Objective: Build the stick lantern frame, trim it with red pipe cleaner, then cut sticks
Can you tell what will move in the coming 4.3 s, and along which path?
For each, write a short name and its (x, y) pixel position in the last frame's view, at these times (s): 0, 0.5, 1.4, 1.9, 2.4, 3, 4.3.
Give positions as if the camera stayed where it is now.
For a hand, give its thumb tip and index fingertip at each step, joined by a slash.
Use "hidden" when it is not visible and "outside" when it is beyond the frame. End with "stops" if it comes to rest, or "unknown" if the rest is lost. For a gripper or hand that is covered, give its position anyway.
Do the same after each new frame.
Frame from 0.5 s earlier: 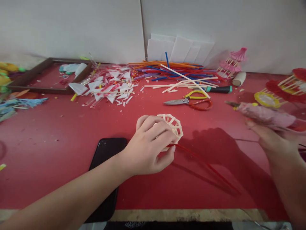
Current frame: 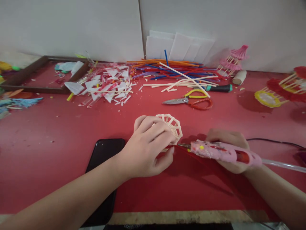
pink hot glue gun: (222, 153) (221, 153) (221, 154) (222, 151) (224, 149) (225, 146) (246, 120)
right hand: (212, 152)/(210, 148) (211, 151)/(211, 150) (213, 151)/(214, 151) (213, 149)/(215, 149) (214, 147)/(216, 148) (214, 146)/(218, 146) (259, 116)/(251, 107)

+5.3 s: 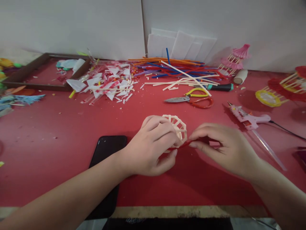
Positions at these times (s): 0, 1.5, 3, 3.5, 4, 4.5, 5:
red pipe cleaner: (195, 141) (201, 147) (200, 148) (200, 151) (193, 155) (192, 157) (205, 166)
right hand: (192, 144)/(188, 143) (185, 150)/(182, 144) (188, 147)/(182, 144) (190, 148)/(187, 148) (187, 156)/(186, 153) (186, 163)/(186, 153) (257, 119)/(251, 103)

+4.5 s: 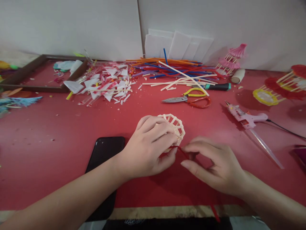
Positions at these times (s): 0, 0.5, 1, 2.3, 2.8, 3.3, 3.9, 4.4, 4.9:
red pipe cleaner: (190, 157) (202, 166) (200, 170) stops
pink hot glue gun: (243, 117) (242, 118) (248, 120) (225, 151) (227, 150) (229, 147) (235, 149) (230, 147) (230, 146)
right hand: (184, 163)/(183, 154) (254, 118)/(249, 102) (232, 125)/(233, 122) (217, 148)/(215, 147) (220, 146)/(220, 146) (223, 143)/(222, 142) (227, 146)/(223, 142) (222, 144)/(220, 142) (222, 142)/(221, 141)

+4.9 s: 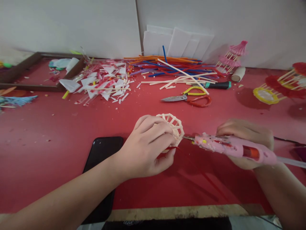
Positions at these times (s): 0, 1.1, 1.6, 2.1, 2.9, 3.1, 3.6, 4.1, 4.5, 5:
wooden stick lantern frame: (170, 129) (170, 130) (170, 130) (171, 129) (171, 130) (171, 130) (174, 133) (176, 136) stops
red pipe cleaner: (199, 169) (199, 169) (200, 169) (199, 151) (201, 146) (199, 141) (192, 142) (191, 146) (191, 147) (191, 150)
pink hot glue gun: (231, 147) (230, 118) (236, 120) stops
left hand: (170, 147)/(173, 147) (170, 147)/(174, 148) (170, 146)/(174, 147) (171, 146)/(173, 147) (172, 147)/(175, 146) (172, 145)/(176, 146) (173, 151)/(180, 152) (172, 155)/(180, 158) (172, 159)/(180, 160) (172, 159)/(179, 156)
right hand: (223, 142)/(221, 140) (232, 124)/(230, 114) (243, 116)/(235, 108) (190, 153)/(187, 150) (192, 146)/(189, 145) (194, 140)/(190, 141) (194, 144)/(194, 145) (196, 146)/(194, 147) (196, 148)/(192, 147) (197, 148)/(186, 148)

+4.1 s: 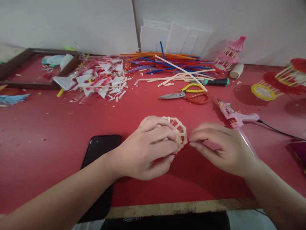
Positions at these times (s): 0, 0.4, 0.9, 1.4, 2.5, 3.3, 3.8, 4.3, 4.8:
red pipe cleaner: (189, 142) (189, 144) (189, 146) (194, 150) (195, 146) (194, 152) (194, 154) (194, 156) (192, 160)
left hand: (170, 152)/(178, 155) (170, 156)/(178, 157) (170, 156)/(177, 153) (176, 149)/(179, 145) (175, 150)/(179, 149) (175, 147)/(178, 148) (175, 149)/(178, 149) (174, 148)/(178, 149) (176, 147)/(179, 149)
right hand: (194, 142)/(191, 144) (194, 144)/(190, 144) (195, 145)/(184, 145) (189, 150)/(182, 148) (190, 150)/(184, 139) (191, 155)/(192, 157) (191, 155)/(190, 158) (191, 154)/(193, 160) (187, 159)/(189, 164)

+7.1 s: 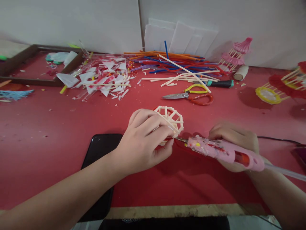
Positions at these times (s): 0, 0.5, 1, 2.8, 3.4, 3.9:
pink hot glue gun: (222, 151) (222, 151) (225, 151) (230, 144) (231, 124) (236, 120)
right hand: (213, 146)/(213, 145) (214, 142)/(215, 145) (215, 144)/(217, 146) (220, 139)/(226, 141) (245, 124)/(231, 118) (189, 158)/(190, 147)

